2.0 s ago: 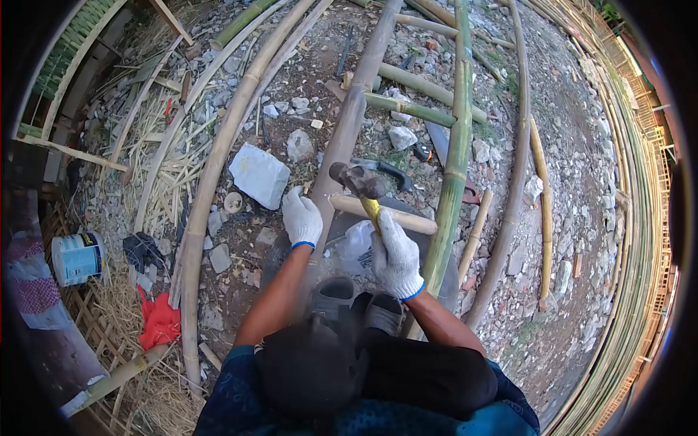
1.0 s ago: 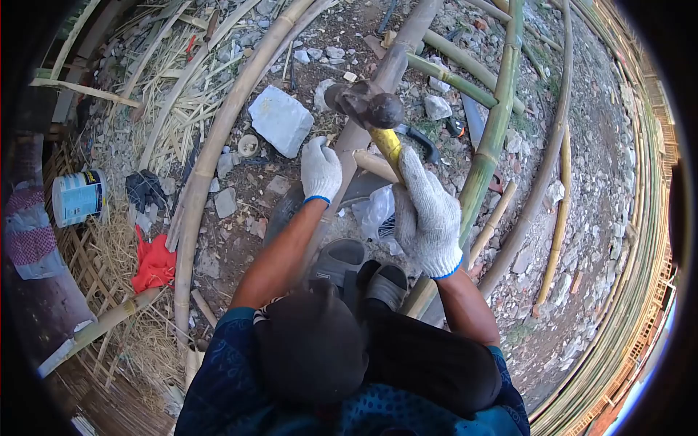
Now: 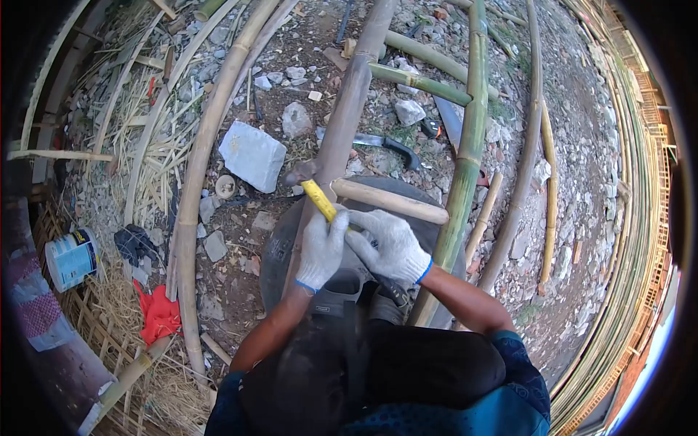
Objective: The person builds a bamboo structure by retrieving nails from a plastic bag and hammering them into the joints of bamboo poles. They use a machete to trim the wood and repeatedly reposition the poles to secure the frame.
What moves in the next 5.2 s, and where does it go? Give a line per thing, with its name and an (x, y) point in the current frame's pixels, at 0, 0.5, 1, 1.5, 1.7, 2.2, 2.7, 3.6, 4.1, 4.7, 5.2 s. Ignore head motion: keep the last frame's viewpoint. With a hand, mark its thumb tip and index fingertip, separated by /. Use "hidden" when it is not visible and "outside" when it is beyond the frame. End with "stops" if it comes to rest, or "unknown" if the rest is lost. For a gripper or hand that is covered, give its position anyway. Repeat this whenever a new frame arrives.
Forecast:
yellow-handled hammer: (334, 217) (319, 235) (322, 236) (280, 234) (273, 243) (288, 203) (290, 196) (303, 186) (282, 216) (342, 167) (296, 183)
black-handled machete: (385, 143) (382, 142) (376, 143) (381, 184) (319, 220) (330, 217) (329, 216) (334, 215) (421, 165) hidden hidden
left hand: (341, 214)/(342, 212) (329, 233)/(329, 236) (330, 232)/(329, 231) (279, 217)/(284, 221) (267, 210)/(272, 221) (303, 183)/(297, 179) (303, 178)/(303, 179) (320, 167)/(316, 167) (272, 191)/(289, 195) (322, 223)/(286, 193) (326, 230)/(298, 213)
right hand: (355, 236)/(351, 215) (392, 149)/(392, 138) (391, 153)/(396, 144) (396, 250)/(404, 226) (345, 268)/(355, 251) (349, 266)/(362, 249) (338, 263)/(358, 256) (338, 259)/(348, 251) (412, 203)/(427, 199) (349, 181)/(338, 152) (317, 166)/(284, 176)

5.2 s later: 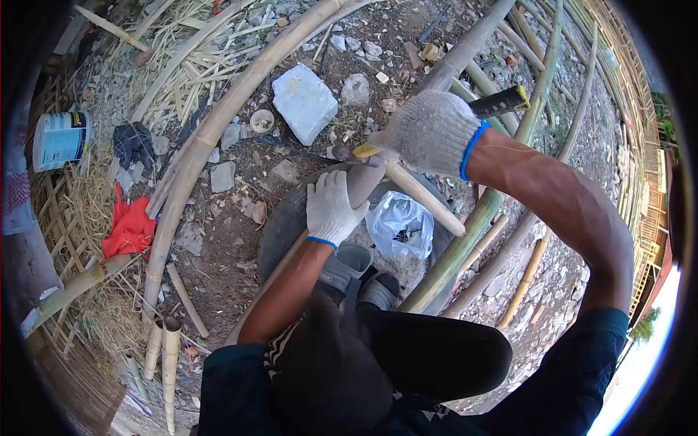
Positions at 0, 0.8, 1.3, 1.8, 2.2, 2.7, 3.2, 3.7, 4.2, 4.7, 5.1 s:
yellow-handled hammer: (382, 145) (373, 114) (436, 181) (426, 180) (417, 176) (432, 180) (451, 199) (430, 158) (349, 149) (429, 154) (436, 190)
right hand: (410, 140)/(372, 134) (396, 125)/(385, 114) (435, 197)/(443, 182) (429, 197)/(433, 186) (420, 198)/(425, 179) (433, 192)/(439, 179) (439, 206)/(444, 189) (441, 179)/(439, 146) (393, 163)/(362, 147) (434, 171)/(440, 156) (428, 199)/(436, 189)

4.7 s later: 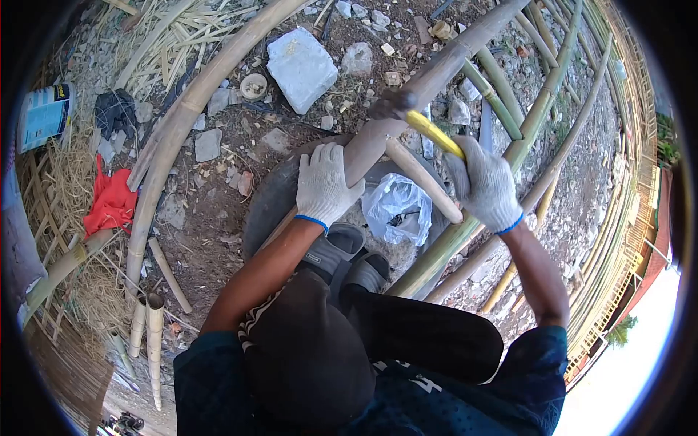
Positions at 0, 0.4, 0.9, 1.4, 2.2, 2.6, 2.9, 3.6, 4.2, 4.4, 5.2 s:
yellow-handled hammer: (442, 140) (444, 178) (421, 159) (442, 143) (369, 138) (357, 130) (357, 128) (378, 122) (376, 120) (381, 121) (477, 258)
right hand: (446, 159)/(453, 143) (433, 187)/(444, 177) (431, 178)/(438, 169) (442, 168)/(456, 158) (381, 152)/(384, 139) (367, 145)/(370, 128) (369, 140)/(372, 125) (383, 136)/(390, 123) (382, 135)/(390, 123) (380, 133)/(392, 124) (481, 263)/(475, 270)

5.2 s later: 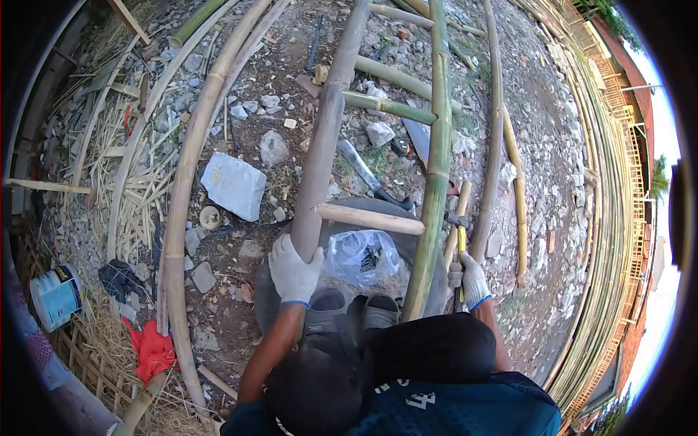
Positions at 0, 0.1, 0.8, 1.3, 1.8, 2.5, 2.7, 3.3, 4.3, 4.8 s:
yellow-handled hammer: (462, 246) (472, 252) (453, 279) (465, 290) (453, 280) (466, 271) (465, 270) (462, 269) (459, 252) (468, 250)
left hand: (318, 250)/(289, 235) (318, 250)/(290, 235) (369, 267)/(368, 259) (350, 259)/(347, 248) (356, 250)/(356, 249) (360, 230)/(353, 228) (395, 192)/(384, 190) (430, 218)/(429, 213) (430, 231)/(425, 227) (435, 239)/(424, 228)
right hand: (469, 248)/(466, 257) (473, 253)/(468, 260) (452, 285)/(446, 291) (463, 295)/(457, 302) (451, 287)/(445, 295) (462, 279)/(456, 286) (457, 276)/(452, 283) (456, 275)/(453, 279) (464, 268)/(469, 256) (472, 269)/(477, 255)

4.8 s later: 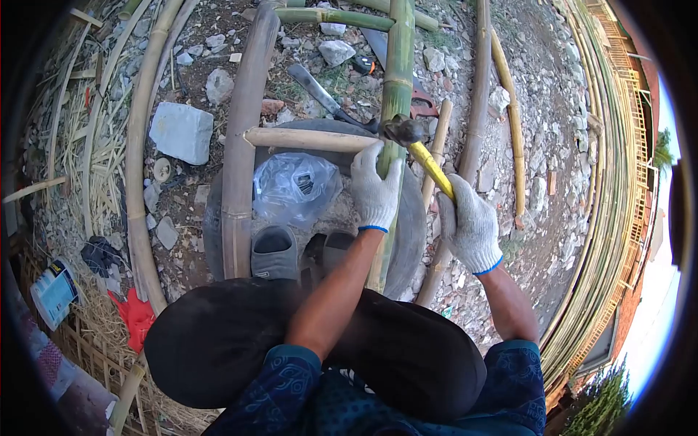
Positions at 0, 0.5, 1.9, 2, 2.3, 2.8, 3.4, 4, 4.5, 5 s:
yellow-handled hammer: (434, 171) (453, 202) (445, 174) (426, 168) (415, 156) (368, 166) (399, 179) (392, 181) (366, 169) (337, 167)
left hand: (396, 160)/(380, 147) (404, 193)/(381, 189) (404, 195)/(376, 188) (404, 195)/(375, 188) (378, 192)/(358, 182) (302, 184)/(291, 179) (301, 173)/(292, 174) (285, 165)/(279, 163) (237, 29)/(234, 20) (232, 133)/(229, 127)
right hand: (442, 198)/(448, 178) (440, 201)/(446, 188) (433, 184)/(446, 172) (433, 182)/(445, 173) (411, 174)/(417, 171) (351, 185)/(361, 188) (383, 194)/(383, 201) (376, 200)/(378, 202) (351, 194)/(361, 197) (326, 194)/(337, 188)

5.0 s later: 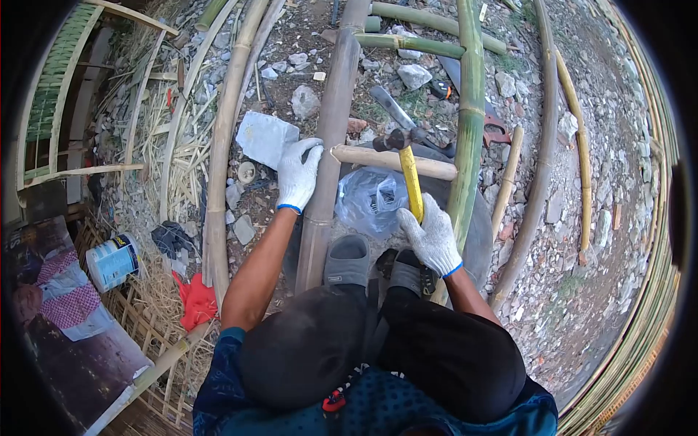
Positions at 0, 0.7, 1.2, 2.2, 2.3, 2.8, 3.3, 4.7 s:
yellow-handled hammer: (413, 187) (377, 170) (367, 152) (360, 144) (369, 154) (360, 160) (367, 147) (378, 171)
left hand: (319, 147)/(317, 141) (329, 144)/(324, 140) (329, 146)/(325, 143) (336, 153)/(320, 148) (339, 155)/(318, 148) (337, 155)/(322, 150) (338, 157)/(320, 149) (327, 155)/(320, 151)
right hand: (402, 211)/(412, 207) (377, 193)/(386, 184) (367, 175)/(379, 167) (361, 172)/(374, 162) (364, 180)/(377, 171) (365, 179)/(376, 174) (365, 175)/(376, 165) (378, 191)/(389, 190)

